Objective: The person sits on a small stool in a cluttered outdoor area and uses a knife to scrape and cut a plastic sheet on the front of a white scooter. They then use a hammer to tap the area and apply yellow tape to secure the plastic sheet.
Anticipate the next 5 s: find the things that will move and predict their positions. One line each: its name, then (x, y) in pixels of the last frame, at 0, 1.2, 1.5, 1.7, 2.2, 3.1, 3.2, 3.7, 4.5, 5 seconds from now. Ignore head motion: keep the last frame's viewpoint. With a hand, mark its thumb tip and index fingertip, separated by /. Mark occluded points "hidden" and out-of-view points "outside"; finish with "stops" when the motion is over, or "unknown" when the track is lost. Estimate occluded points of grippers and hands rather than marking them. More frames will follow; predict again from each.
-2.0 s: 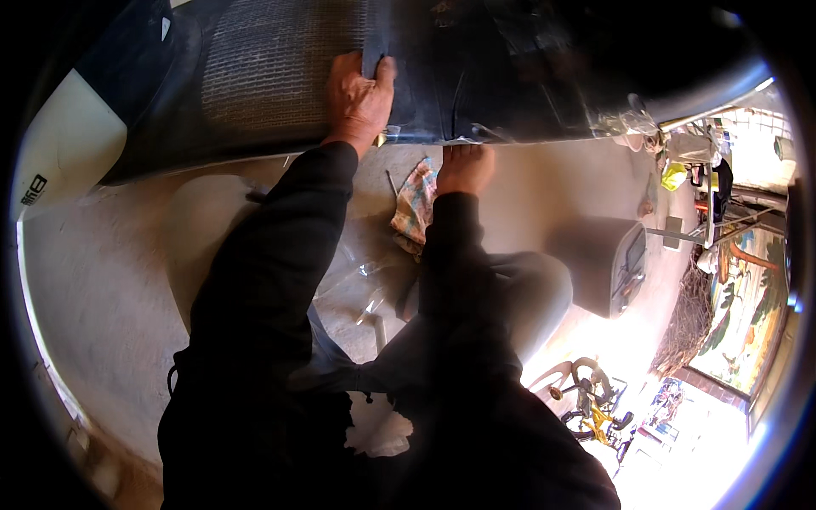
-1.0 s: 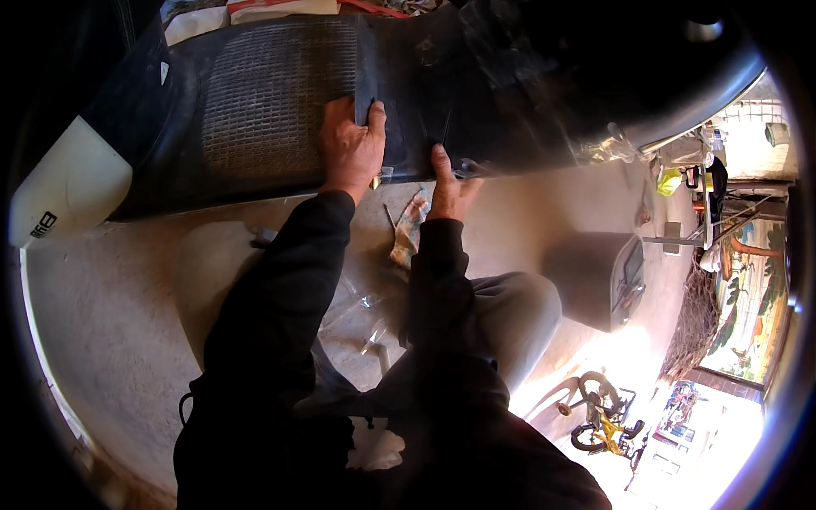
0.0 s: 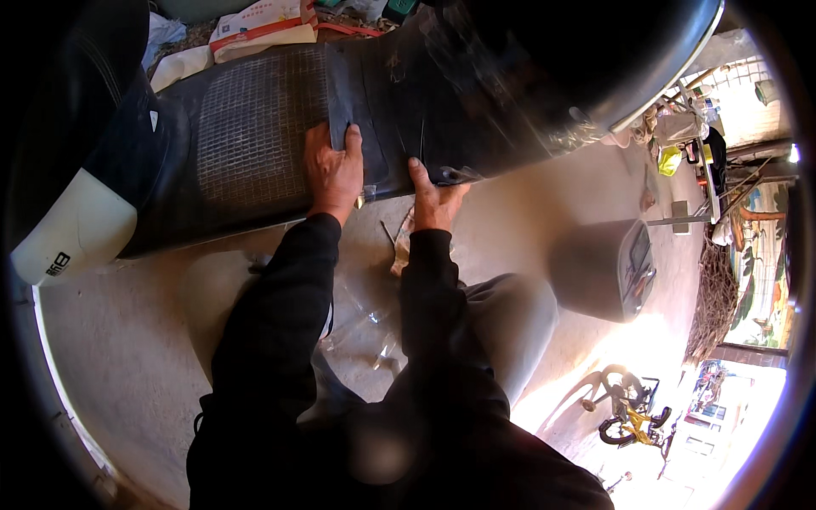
cleaver with brass handle: (342, 130) (356, 137) (346, 136) (350, 134) (344, 132) (335, 120) (329, 118) (310, 148) (280, 123) (280, 123)
left hand: (355, 128)/(347, 128) (371, 128)/(363, 131) (356, 126)/(349, 130) (361, 126)/(353, 130) (362, 126)/(345, 121) (348, 121)/(327, 115) (343, 123)/(328, 125) (307, 134)/(305, 157) (401, 184)/(380, 170) (407, 181)/(387, 164)
right hand: (417, 160)/(459, 160) (496, 165)/(494, 150) (492, 155)/(485, 141) (504, 157)/(494, 143) (504, 165)/(480, 150) (469, 170)/(447, 157) (467, 169)/(444, 156) (418, 198)/(400, 206) (470, 161)/(440, 153) (472, 166)/(441, 157)

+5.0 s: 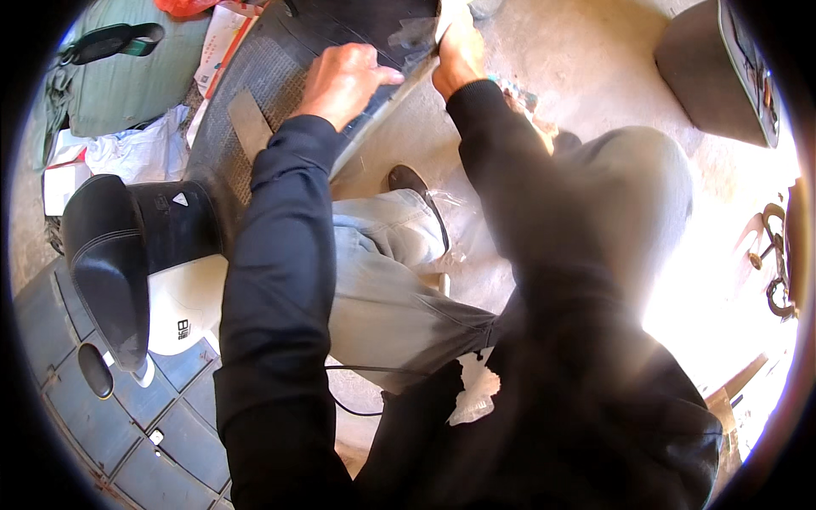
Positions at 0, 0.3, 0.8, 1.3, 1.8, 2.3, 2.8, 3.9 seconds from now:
left hand: (396, 81)/(366, 81) (395, 86)/(362, 88) (395, 86)/(360, 90) (392, 88)/(358, 92) (391, 88)/(355, 93) (389, 88)/(356, 93) (390, 87)/(358, 94) (400, 99)/(370, 55)
right hand: (466, 13)/(436, 26) (460, 15)/(430, 25) (450, 26)/(434, 36) (453, 30)/(431, 25) (431, 61)/(424, 24) (429, 65)/(428, 22) (430, 64)/(426, 23) (436, 58)/(426, 20)

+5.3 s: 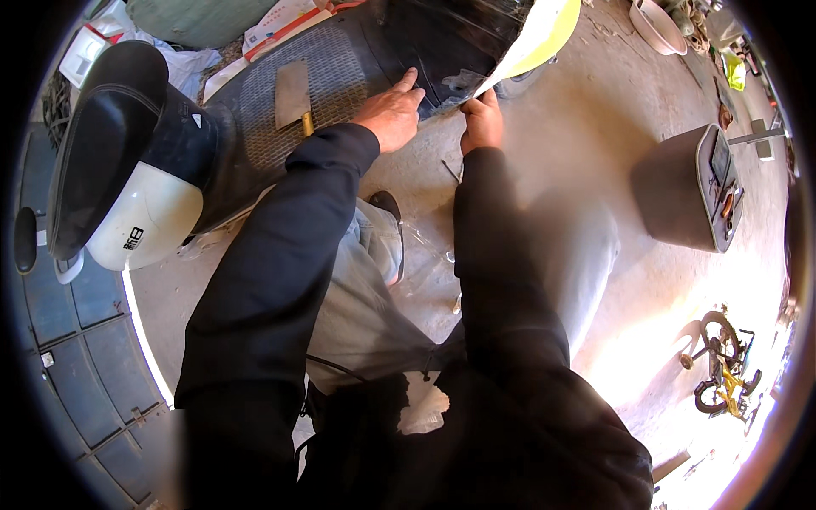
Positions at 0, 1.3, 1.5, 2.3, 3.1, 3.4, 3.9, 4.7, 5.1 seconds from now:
left hand: (412, 112)/(417, 90) (386, 122)/(376, 108) (400, 123)/(386, 105) (430, 120)/(404, 101) (433, 118)/(406, 100) (441, 120)/(407, 98) stops
right hand: (463, 106)/(472, 74) (461, 105)/(471, 74) (465, 104)/(473, 78) (464, 106)/(473, 77) (462, 104)/(472, 77) (462, 105)/(471, 77) (464, 103)/(472, 80) (480, 95)/(457, 91) (478, 97)/(456, 90)

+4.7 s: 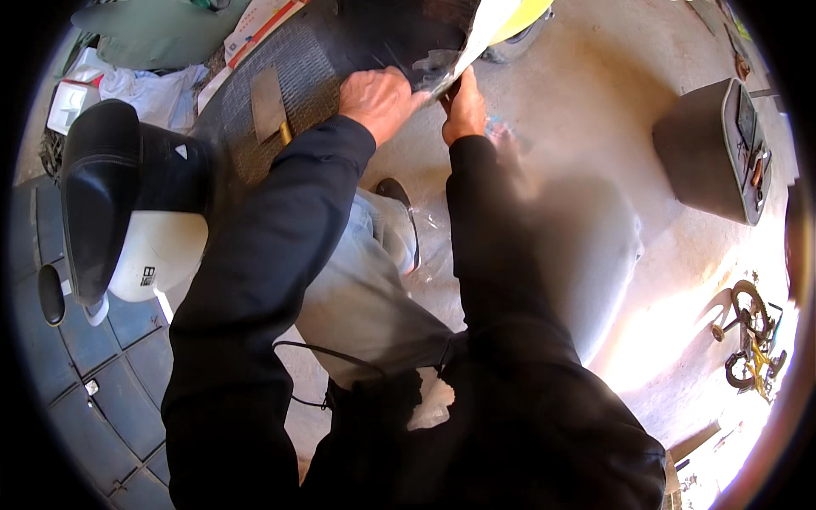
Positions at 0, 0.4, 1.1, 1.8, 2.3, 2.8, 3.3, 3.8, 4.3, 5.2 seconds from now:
left hand: (427, 97)/(392, 89) (431, 97)/(390, 87) (431, 93)/(391, 88) (400, 97)/(370, 86) (309, 173)/(297, 170) (346, 193)/(342, 168) (438, 177)/(443, 155) (457, 146)/(454, 135) (428, 195)/(434, 173) (457, 99)/(452, 85)
right hand: (474, 65)/(449, 63) (472, 68)/(449, 63) (472, 68)/(449, 64) (472, 98)/(456, 101) (485, 117)/(477, 117) (535, 119)/(523, 121) (583, 136)/(566, 134) (603, 149)/(585, 146) (650, 181)/(631, 173) (619, 166)/(604, 163)

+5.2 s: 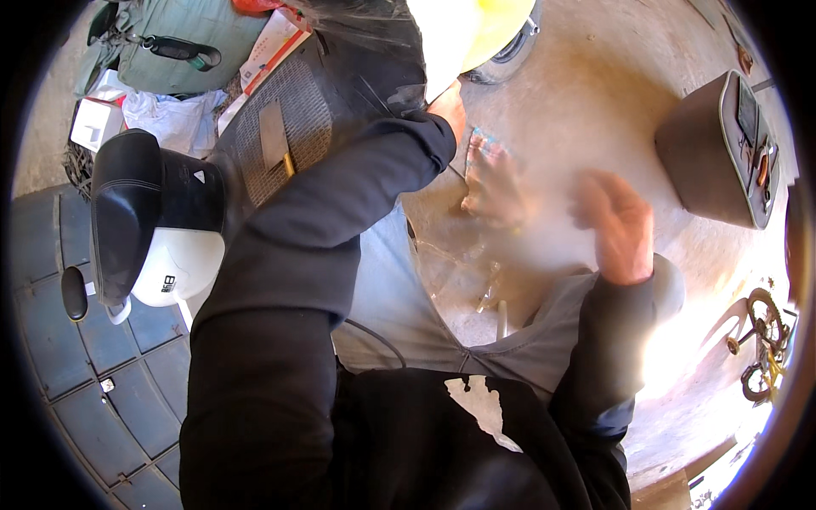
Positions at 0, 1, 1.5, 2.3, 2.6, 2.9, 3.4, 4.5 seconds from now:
left hand: (446, 124)/(442, 110) (452, 105)/(445, 88) (470, 79)/(485, 78) (382, 155)/(378, 137) (380, 145)/(379, 134) (386, 141)/(382, 126) (389, 146)/(383, 118) (368, 202)/(369, 185)
right hand: (589, 179)/(577, 176) (526, 107)/(516, 112) (469, 81)/(460, 86) (478, 60)/(457, 64) (481, 60)/(459, 65) (475, 67)/(452, 69) (475, 71)/(453, 74) (587, 149)/(567, 159)

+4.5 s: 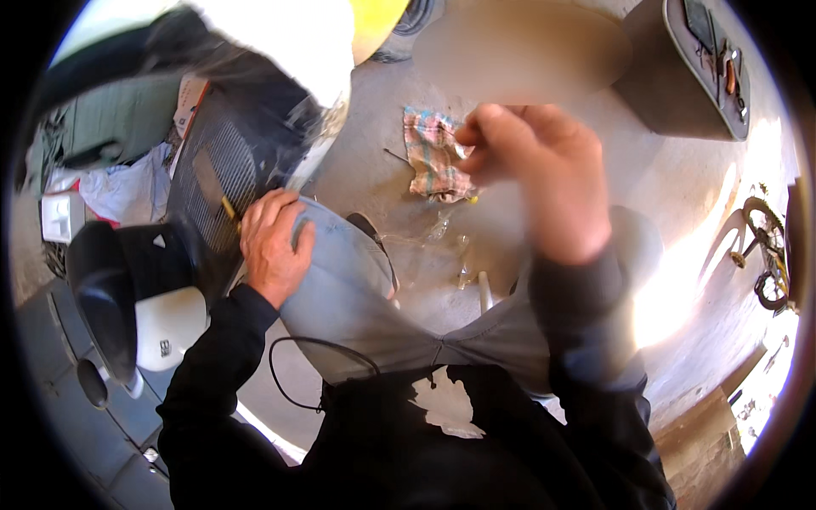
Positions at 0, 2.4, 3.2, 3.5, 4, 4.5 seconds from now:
left hand: (303, 225)/(298, 209) (678, 111)/(634, 97) (766, 117)/(742, 107) (709, 110)/(686, 106) (750, 196)/(735, 204) (782, 215)/(772, 227)
right hand: (489, 112)/(473, 128) (681, 363)/(670, 362) unknown

